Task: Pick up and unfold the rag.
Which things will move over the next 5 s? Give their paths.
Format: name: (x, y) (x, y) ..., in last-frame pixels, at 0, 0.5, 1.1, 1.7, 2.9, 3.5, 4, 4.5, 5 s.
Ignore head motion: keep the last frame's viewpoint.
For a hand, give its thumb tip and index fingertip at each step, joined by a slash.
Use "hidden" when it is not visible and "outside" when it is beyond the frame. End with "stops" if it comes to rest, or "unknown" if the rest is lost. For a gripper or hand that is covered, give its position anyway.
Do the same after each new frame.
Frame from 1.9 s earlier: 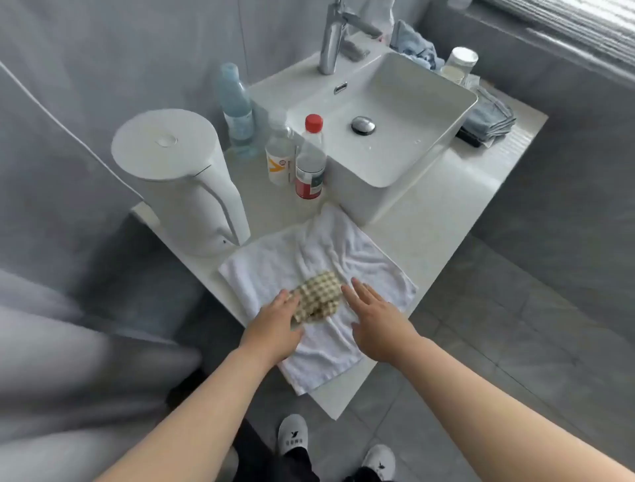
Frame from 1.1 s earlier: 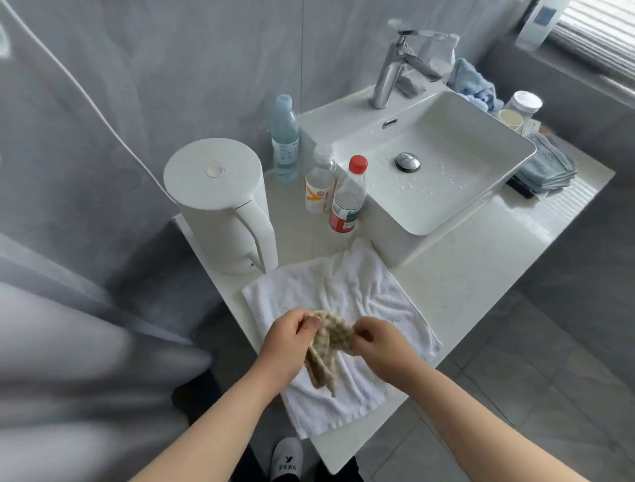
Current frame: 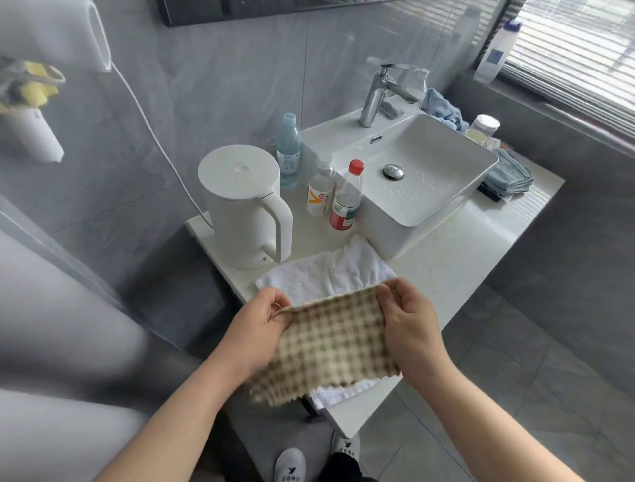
beige checkered rag: (329, 345) (350, 315) (348, 344) (364, 327) (384, 300) (353, 274) (377, 278) (382, 250) (370, 242)
left hand: (291, 307)/(289, 312) (364, 352)/(352, 331) (311, 278)/(320, 287) (331, 285)/(320, 281) (330, 310)/(327, 286) (272, 244)/(286, 244) (311, 259)/(312, 240) (294, 201)/(296, 215) (298, 184)/(304, 207)
right hand: (382, 285)/(373, 300) (347, 297)/(341, 287) (371, 296)/(370, 318) (381, 291)/(367, 281) (434, 259)/(402, 253) (439, 262)/(435, 263) (451, 224)/(447, 226) (462, 217)/(461, 226) (457, 216)/(466, 213)

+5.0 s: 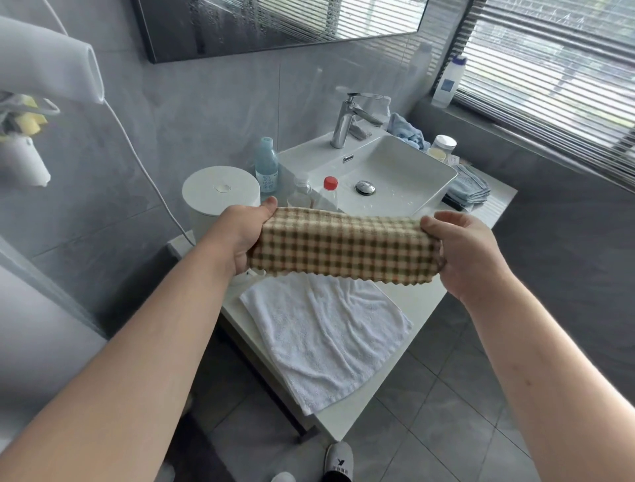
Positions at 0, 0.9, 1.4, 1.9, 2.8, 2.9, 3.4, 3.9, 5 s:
beige checkered rag: (345, 246) (350, 267) (358, 290) (376, 289) (347, 277) (347, 279) (343, 293) (332, 312) (360, 364)
left hand: (278, 198)/(285, 219) (297, 236)/(296, 224) (328, 227)/(362, 240) (333, 238)/(364, 236) (334, 278)/(338, 274) (332, 272)/(336, 270) (313, 275)/(307, 274) (318, 283)/(310, 258) (298, 310)/(351, 323)
right hand: (418, 220)/(425, 216) (411, 240)/(420, 217) (356, 247)/(362, 230) (378, 252)/(382, 246) (364, 270)/(371, 239) (363, 273)/(369, 242) (388, 281)/(369, 252) (335, 305)/(328, 301) (360, 323)/(352, 328)

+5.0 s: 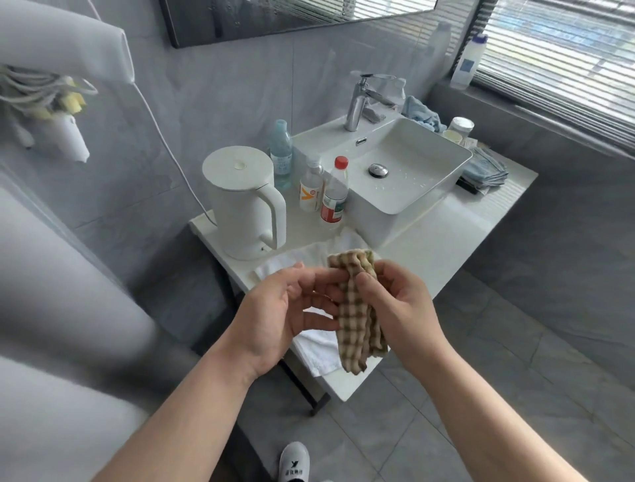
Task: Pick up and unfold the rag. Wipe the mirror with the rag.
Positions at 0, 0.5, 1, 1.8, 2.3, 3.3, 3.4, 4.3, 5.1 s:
beige checkered rag: (357, 312) (328, 302) (229, 190) outside outside hidden hidden outside outside
left hand: (302, 263)/(350, 277) (259, 271)/(295, 277) (121, 121)/(137, 114) outside outside unknown
right hand: (358, 275)/(353, 283) (329, 258)/(317, 262) (231, 152)/(225, 157) outside outside unknown

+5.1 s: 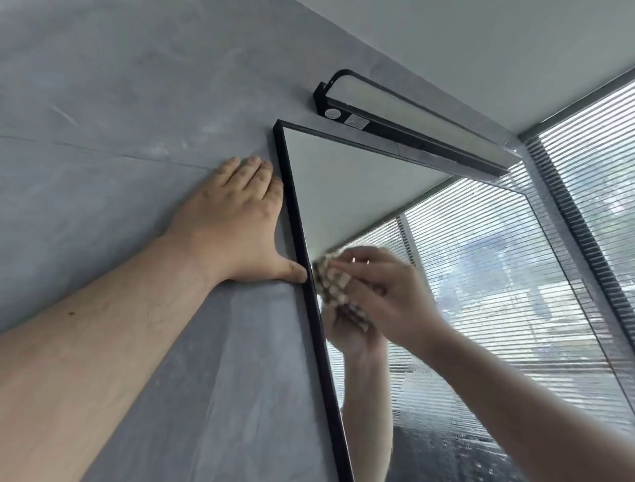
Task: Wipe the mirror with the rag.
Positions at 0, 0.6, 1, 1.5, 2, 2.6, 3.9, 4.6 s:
beige checkered rag: (337, 286) (317, 197) (328, 296) (307, 157) (316, 228) (357, 211) (310, 236) (304, 205)
right hand: (343, 281)/(329, 262) (325, 190)/(314, 176) (331, 283)/(317, 264) (309, 144)/(298, 130) (333, 224)/(304, 197) (359, 191)/(352, 182) (313, 227)/(305, 204) (307, 196)/(296, 179)

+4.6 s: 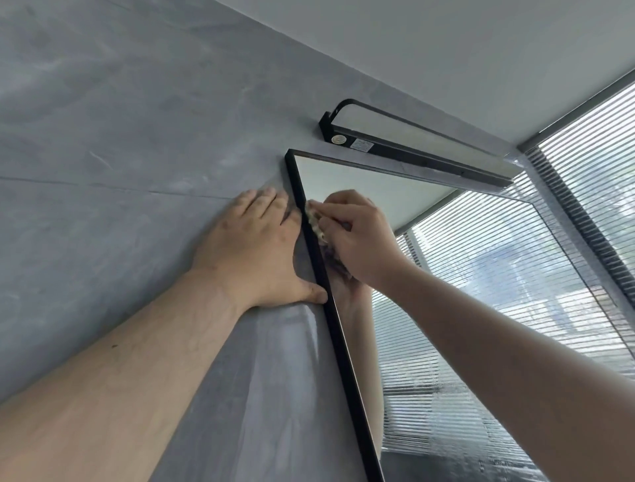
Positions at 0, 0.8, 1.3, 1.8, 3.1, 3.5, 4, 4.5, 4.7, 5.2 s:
beige checkered rag: (319, 227) (317, 194) (352, 341) (422, 261) (353, 200) (428, 223) (403, 200) (410, 197) (405, 199) (325, 193)
right hand: (321, 218)/(309, 202) (315, 179)/(310, 167) (357, 331)/(340, 311) (423, 231)/(417, 229) (363, 184)/(350, 177) (438, 212)/(423, 208) (407, 200)/(396, 182) (405, 179)/(394, 194) (402, 182)/(393, 184) (329, 190)/(323, 175)

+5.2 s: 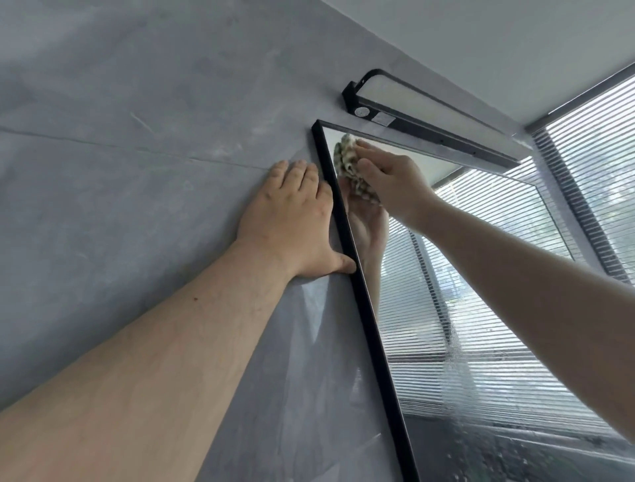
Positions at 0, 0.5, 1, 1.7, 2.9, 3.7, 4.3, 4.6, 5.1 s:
beige checkered rag: (352, 167) (380, 290) (363, 242) (365, 248) (400, 315) (375, 287) (392, 250) (384, 251) (427, 259)
left hand: (361, 263)/(326, 171) (361, 264)/(326, 174) (362, 264)/(325, 172) (364, 269)/(326, 180) (381, 317)/(338, 224) (384, 319)/(340, 226) (383, 321)/(335, 231) (382, 319)/(340, 227) (384, 315)/(342, 221)
right hand: (357, 164)/(350, 149) (384, 307)/(382, 286) (371, 241)/(358, 227) (371, 248)/(355, 231) (412, 320)/(398, 301) (389, 280)/(372, 262) (404, 244)/(392, 230) (395, 247)/(386, 235) (430, 224)/(426, 222)

